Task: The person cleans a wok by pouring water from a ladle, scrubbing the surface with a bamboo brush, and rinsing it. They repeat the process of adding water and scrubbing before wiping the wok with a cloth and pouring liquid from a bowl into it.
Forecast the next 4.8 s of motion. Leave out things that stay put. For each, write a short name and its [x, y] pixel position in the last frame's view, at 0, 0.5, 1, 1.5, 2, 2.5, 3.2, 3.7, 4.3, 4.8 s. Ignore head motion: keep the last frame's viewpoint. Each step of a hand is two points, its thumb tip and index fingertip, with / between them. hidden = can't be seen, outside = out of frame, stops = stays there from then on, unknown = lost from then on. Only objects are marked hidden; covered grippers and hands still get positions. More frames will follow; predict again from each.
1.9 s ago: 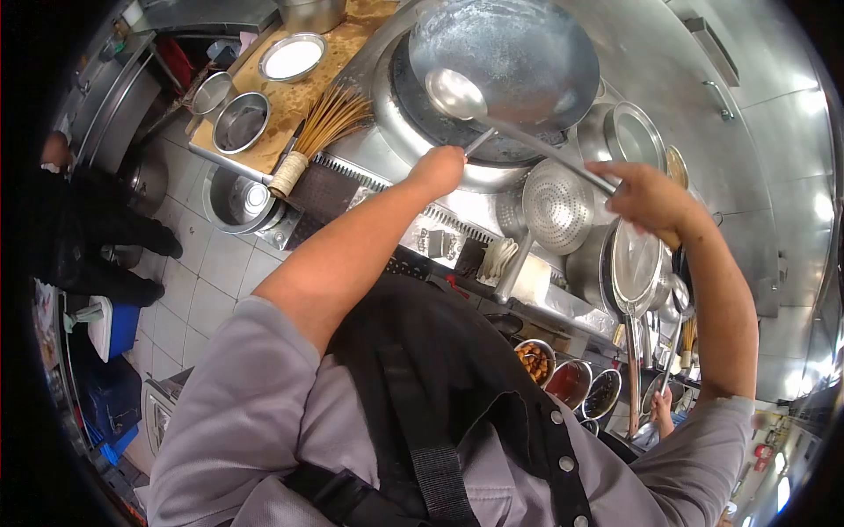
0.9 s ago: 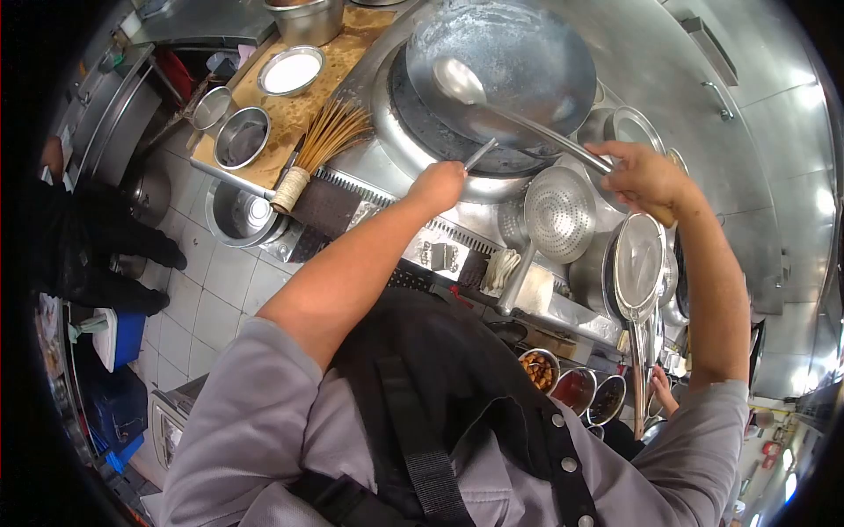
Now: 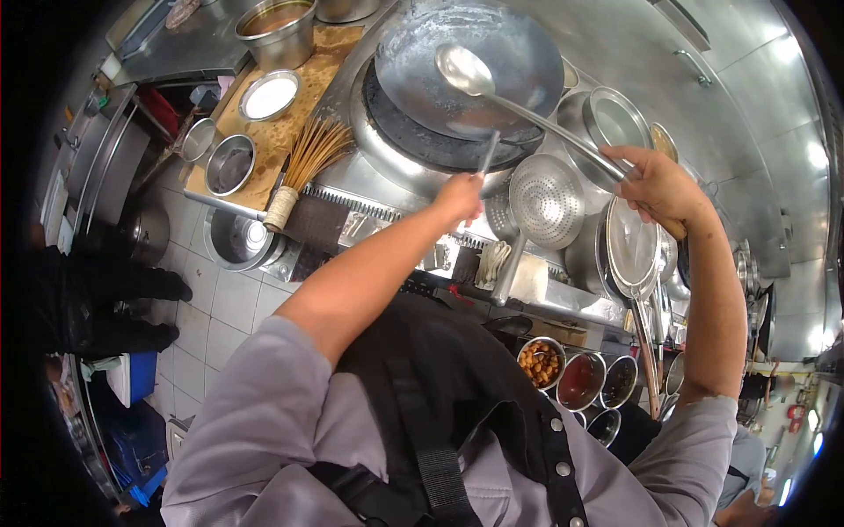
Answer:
long steel ladle with wooden grip: [535, 120] [531, 133] [508, 128] [496, 135] [570, 232] [537, 271] [516, 216] [557, 97] [559, 46] [553, 39]
metal tongs: [485, 162] [481, 169] [449, 170] [446, 169] [394, 183] [409, 170] [394, 161] [399, 159] [399, 153] [400, 153]
left hand: [484, 172]/[482, 186] [478, 171]/[482, 187] [442, 176]/[442, 193] [440, 176]/[440, 192] [377, 190]/[380, 203] [399, 177]/[402, 192] [384, 170]/[386, 190] [386, 174]/[389, 196] [383, 171]/[387, 194] [382, 168]/[386, 193]
right hand: [623, 190]/[606, 151] [625, 198]/[606, 162] [604, 188]/[584, 154] [600, 198]/[579, 163] [534, 336]/[549, 304] [492, 367]/[511, 339] [462, 332]/[490, 304] [566, 203]/[581, 176] [604, 125]/[606, 109] [602, 114]/[603, 101]

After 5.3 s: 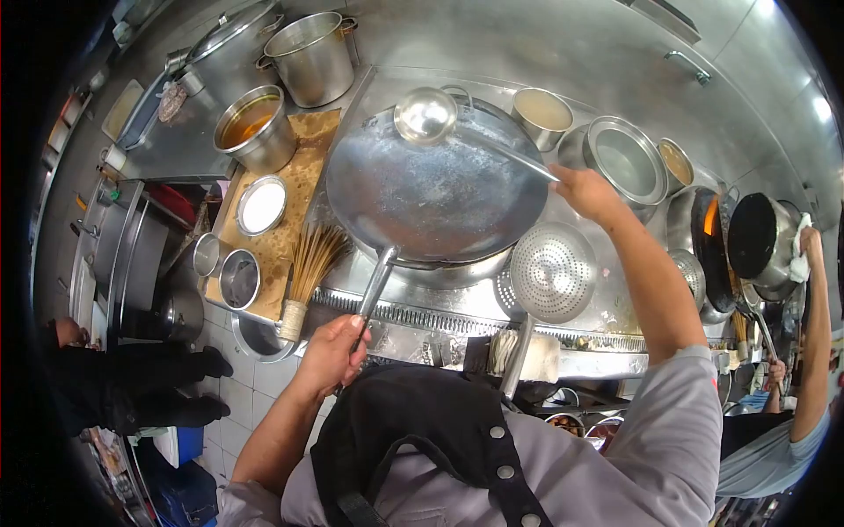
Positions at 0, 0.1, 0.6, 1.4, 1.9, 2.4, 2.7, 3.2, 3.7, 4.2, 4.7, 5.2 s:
long steel ladle with wooden grip: [485, 141] [495, 141] [526, 161] [550, 145] [579, 127] [610, 133] [649, 191] [686, 82] [694, 113] [649, 160] [664, 153] [630, 196]
metal tongs: [373, 290] [373, 290] [373, 291] [374, 284] [380, 291] [322, 322] [339, 301] [322, 303] [303, 304] [344, 308] [371, 296] [384, 293]
left hand: [357, 313]/[367, 335] [357, 313]/[367, 335] [356, 311]/[365, 331] [360, 300]/[366, 317] [364, 306]/[373, 322] [316, 338]/[326, 347] [328, 321]/[339, 331] [311, 322]/[322, 333] [295, 322]/[306, 332] [327, 328]/[339, 339] [357, 314]/[370, 329] [370, 311]/[381, 324]
right hand: [556, 185]/[553, 168] [566, 191]/[564, 174] [599, 208]/[598, 188] [615, 239]/[625, 210] [579, 191]/[585, 187] [597, 197]/[607, 185] [632, 200]/[636, 197] [669, 98]/[670, 99] [693, 128]/[696, 137] [669, 124]/[671, 129] [645, 191]/[650, 187] [669, 217]/[669, 224]

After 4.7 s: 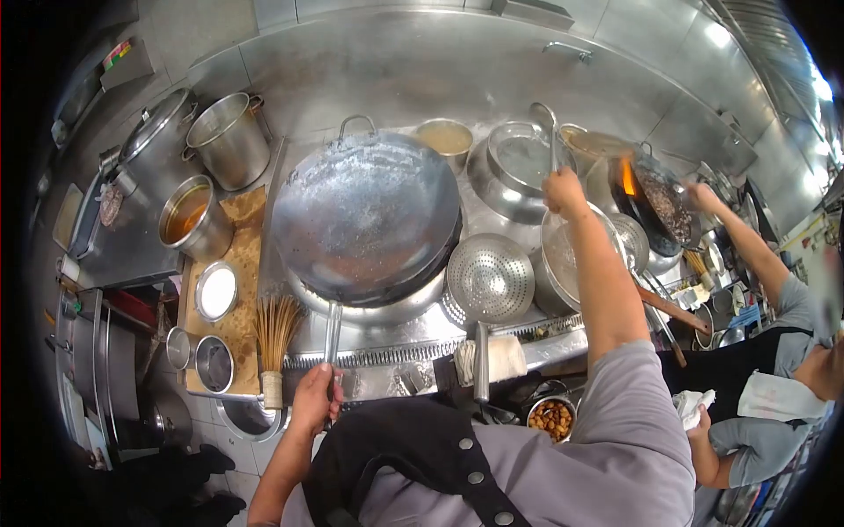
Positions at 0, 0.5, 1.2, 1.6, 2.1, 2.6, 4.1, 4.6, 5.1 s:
long steel ladle with wooden grip: [553, 138] [528, 187] [407, 336] [385, 287] [428, 277] [456, 247] [503, 323] [475, 384] [498, 359]
metal tongs: [331, 343] [341, 336] [337, 338] [337, 333] [234, 371] [215, 369] [407, 342] [418, 335] [342, 369]
left hand: [324, 361]/[339, 372] [334, 355]/[347, 365] [331, 353]/[341, 363] [331, 351]/[343, 357] [241, 395]/[240, 388] [221, 385]/[210, 378] [404, 341]/[407, 338] [417, 329]/[423, 334] [341, 378]/[340, 362]
right hand: [545, 177]/[550, 172] [568, 190]/[571, 196] [494, 413]/[477, 399] [418, 392]/[427, 359] [453, 385]/[461, 352] [479, 366]/[490, 333] [563, 368]/[555, 369] [498, 473]/[503, 438] [497, 448]/[517, 417]

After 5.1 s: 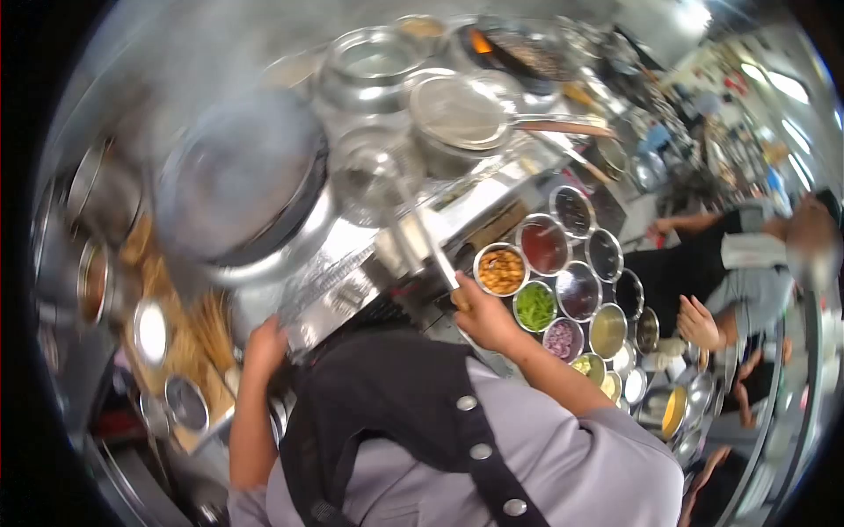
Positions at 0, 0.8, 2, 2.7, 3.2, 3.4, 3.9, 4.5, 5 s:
long steel ladle with wooden grip: [411, 221] [409, 217] [471, 199] [468, 199] [443, 197] [430, 178] [401, 47] [394, 65] [415, 189]
metal tongs: [281, 320] [238, 336] [359, 237] [362, 226] [333, 231] [317, 241] [272, 319] [306, 282] [338, 224]
left hand: [284, 329]/[276, 316] [254, 349]/[245, 348] [385, 250]/[367, 230] [385, 239]/[369, 217] [348, 249]/[334, 234] [328, 272]/[315, 261] [285, 343]/[278, 341] [313, 301]/[306, 295] [330, 217]/[345, 226]
right hand: [461, 311]/[461, 270] [456, 315]/[456, 277] [521, 276]/[513, 246] [519, 275]/[509, 249] [499, 286]/[492, 255] [486, 280]/[479, 242] [408, 76]/[408, 69] [429, 57]/[428, 59] [491, 208]/[486, 210]

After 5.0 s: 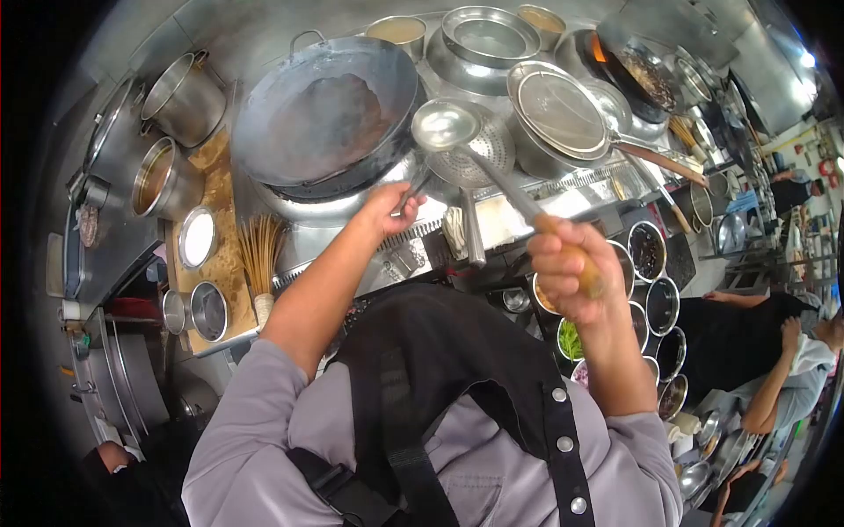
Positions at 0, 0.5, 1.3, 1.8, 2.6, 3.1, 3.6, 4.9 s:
long steel ladle with wooden grip: [494, 178] [501, 207] [484, 200] [489, 199] [511, 39] [505, 63] [462, 223] [517, 196]
metal tongs: [413, 190] [299, 245] [179, 321] [178, 331] stops
shallow steel bowl with white contents: [198, 237] [198, 237] [198, 237] [197, 237] [238, 264] [355, 237] [389, 210] [397, 197]
left hand: [405, 180]/[418, 194] [354, 239]/[357, 231] [171, 332]/[178, 331] [200, 251]/[208, 251] [233, 296]/[233, 297] [332, 266]/[333, 260] [369, 227]/[371, 224] [396, 228]/[402, 220]
right hand: [567, 222]/[561, 222] [506, 310]/[517, 273] [476, 320]/[484, 284] [487, 323]/[499, 290] [511, 58]/[512, 57] [550, 65]/[547, 69] [514, 323]/[503, 315] [550, 341]/[550, 299]

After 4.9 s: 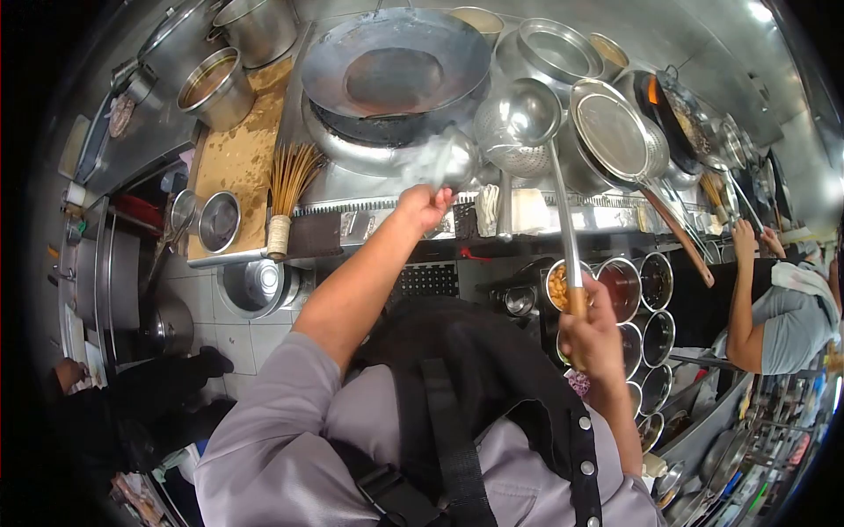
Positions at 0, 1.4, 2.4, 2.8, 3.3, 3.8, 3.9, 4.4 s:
long steel ladle with wooden grip: [558, 184] [492, 168] stops
shallow steel bowl with white contents: [443, 161] [188, 215] [210, 308] [210, 303] [209, 294] [197, 268] [193, 245] [206, 156]
bamboo wok brush: [287, 194] [295, 193] [269, 102] [299, 48] [244, 105] [229, 130] [240, 160] [273, 98]
left hand: [435, 188]/[442, 183] [182, 250]/[176, 235] [220, 346]/[203, 338] [217, 340]/[202, 332] [215, 332]/[200, 322] [196, 305]/[186, 299] [186, 284]/[176, 279] [202, 179]/[191, 182]
right hand: [565, 316]/[571, 278] [255, 242]/[262, 213] [237, 98]/[237, 97] [264, 60]/[269, 53] [218, 92]/[216, 90] [214, 118]/[210, 116] [227, 135]/[218, 134] [260, 78]/[264, 76]

